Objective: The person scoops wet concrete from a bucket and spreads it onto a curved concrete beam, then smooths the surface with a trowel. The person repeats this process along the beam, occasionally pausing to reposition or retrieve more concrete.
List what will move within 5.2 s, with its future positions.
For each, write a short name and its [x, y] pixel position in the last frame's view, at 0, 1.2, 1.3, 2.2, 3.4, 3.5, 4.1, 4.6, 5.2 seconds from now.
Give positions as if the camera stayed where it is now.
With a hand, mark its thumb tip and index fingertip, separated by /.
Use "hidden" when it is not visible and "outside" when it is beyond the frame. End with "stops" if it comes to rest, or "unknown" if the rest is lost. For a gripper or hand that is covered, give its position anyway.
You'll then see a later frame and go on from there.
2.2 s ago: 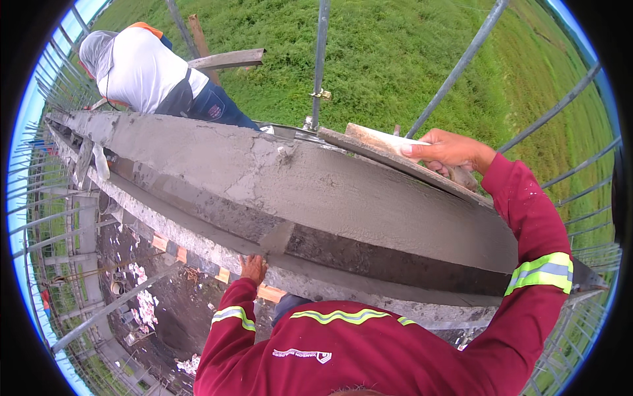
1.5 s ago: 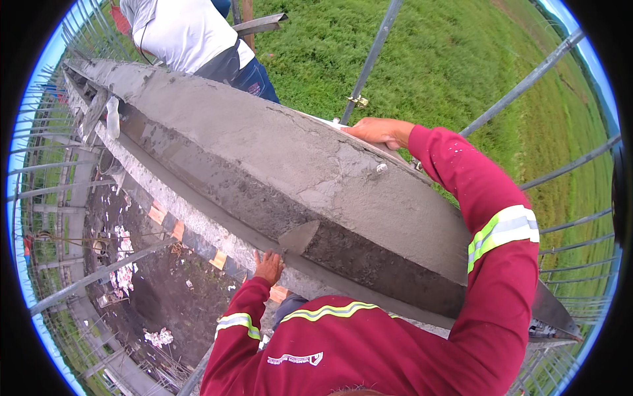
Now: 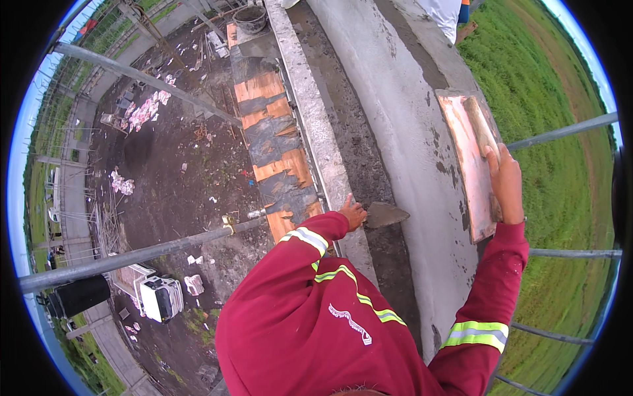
wooden plastering float: [470, 163] [395, 294] [394, 290] [381, 260] hidden hidden hidden hidden hidden
pointed metal trowel: [384, 215] [375, 210] [374, 211] [363, 220] hidden hidden hidden hidden hidden
left hand: [360, 225]/[361, 214] [362, 217]/[358, 209] [362, 218]/[359, 210] [349, 231]/[353, 207] [94, 65]/[84, 85] [93, 64]/[84, 85] [96, 74]/[88, 88] [97, 76]/[93, 86] [94, 81]/[91, 89]
right hand: [490, 152]/[499, 149] [400, 286]/[403, 289] [397, 282]/[399, 286] [384, 205]/[390, 202] [337, 203]/[357, 191] [337, 203]/[357, 193] [329, 73]/[339, 72] [269, 38]/[278, 38] [251, 16]/[255, 17]

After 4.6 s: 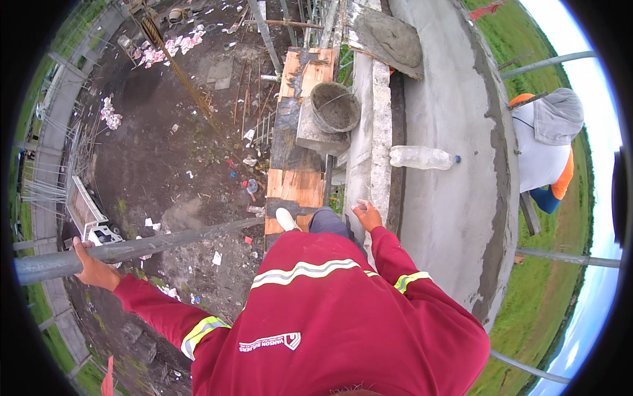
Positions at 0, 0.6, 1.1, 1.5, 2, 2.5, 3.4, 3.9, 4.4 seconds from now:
thick yellowish pulley rope: [180, 74] [180, 74] [180, 74] [180, 74] [204, 88] [215, 77] [207, 64] [206, 69] [195, 70]
left hand: [77, 238]/[75, 244] [78, 256]/[78, 265] [81, 261]/[79, 271] [84, 263]/[83, 274] [81, 267]/[81, 275] [82, 270]/[82, 277] [92, 323]/[93, 319] [89, 310]/[89, 307] unknown
right hand: [352, 208]/[359, 201] [342, 132]/[343, 129] [322, 106]/[322, 108] [203, 50]/[206, 47] [177, 63]/[179, 61] [176, 66]/[182, 56] [180, 59]/[186, 57] [184, 71]/[192, 70] [179, 62]/[185, 64]

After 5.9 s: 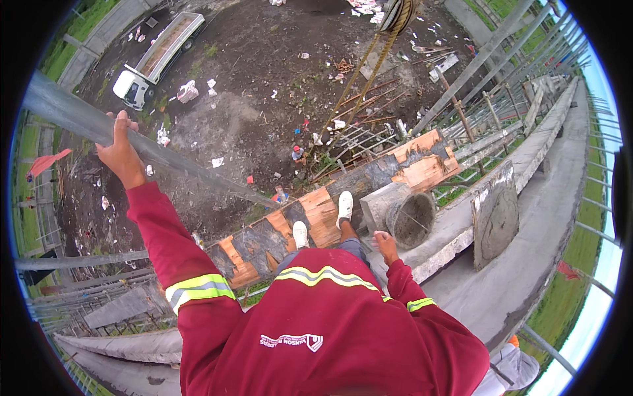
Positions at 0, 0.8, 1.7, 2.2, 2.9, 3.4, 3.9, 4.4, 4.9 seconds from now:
left hand: [122, 112]/[112, 113] [136, 95]/[127, 97] [90, 42]/[71, 60] [89, 47]/[79, 61] stops
right hand: [376, 231]/[374, 231] [383, 234]/[381, 234] [393, 233]/[392, 233] [392, 241]/[393, 239] [385, 241]/[384, 240] [303, 241]/[317, 216] outside [369, 241]/[376, 232] [391, 241]/[391, 239]

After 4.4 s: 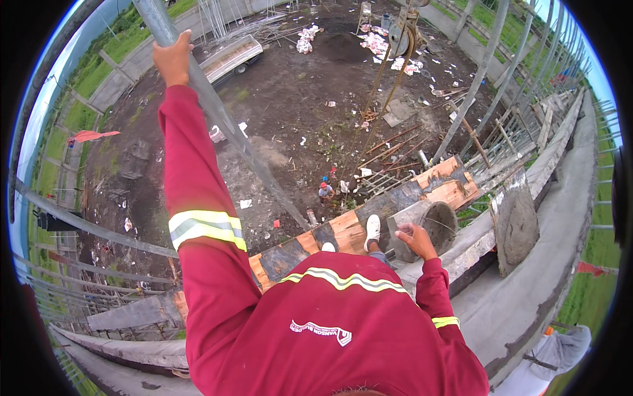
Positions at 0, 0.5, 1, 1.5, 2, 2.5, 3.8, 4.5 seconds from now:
cement-coated bucket: [435, 228] [435, 228] [435, 228] [435, 228] [435, 228] [435, 228] [436, 188] [401, 165]
left hand: [189, 30]/[172, 37] [190, 31]/[174, 38] [192, 29]/[177, 37] [191, 30]/[173, 38] [191, 31]/[174, 38] [187, 30]/[173, 37] [144, 55]/[140, 61] [92, 75]/[92, 75]
right hand: [397, 234]/[403, 227] [417, 249]/[417, 249] [411, 247]/[410, 248] [410, 247]/[409, 247] [409, 247]/[408, 247] [409, 248]/[408, 248] [444, 181]/[438, 178] [402, 149]/[401, 150]

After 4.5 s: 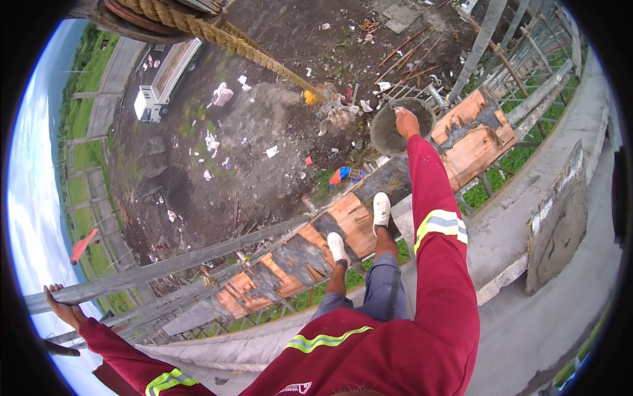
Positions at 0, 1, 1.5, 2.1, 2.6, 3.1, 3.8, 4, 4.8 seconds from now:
cement-coated bucket: [401, 128] [360, 132] [361, 149] [350, 135] [350, 135] [350, 135] hidden hidden hidden
left hand: [47, 290]/[46, 283] [48, 306]/[42, 300] [43, 310]/[41, 303] [48, 285]/[50, 280] [47, 263]/[50, 261] [47, 250]/[49, 246] [44, 225]/[50, 223] [47, 234]/[49, 234] [45, 251]/[46, 247]
right hand: [395, 109]/[396, 108] [350, 127]/[349, 122] [351, 135]/[354, 132] [384, 219]/[392, 216] [413, 247]/[419, 240] [431, 251]/[437, 244] [425, 277]/[443, 271] [442, 279]/[459, 278] [438, 278]/[453, 278]

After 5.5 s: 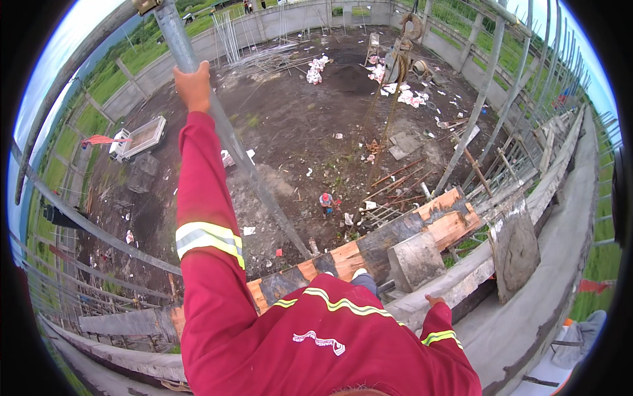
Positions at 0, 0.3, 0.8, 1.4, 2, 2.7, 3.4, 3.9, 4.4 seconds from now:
left hand: [205, 61]/[188, 65] [204, 61]/[189, 65] [203, 62]/[187, 66] [203, 62]/[187, 66] [202, 62]/[185, 67] [209, 62]/[193, 63] [218, 52]/[199, 54] [250, 84]/[224, 70] [362, 341]/[374, 349]
right hand: [424, 296]/[436, 302] [424, 296]/[436, 302] [424, 297]/[436, 301] [423, 297]/[435, 302] [418, 300]/[441, 301] [394, 306]/[395, 308] [342, 341]/[358, 356] [333, 334]/[353, 352] [336, 327]/[356, 346]

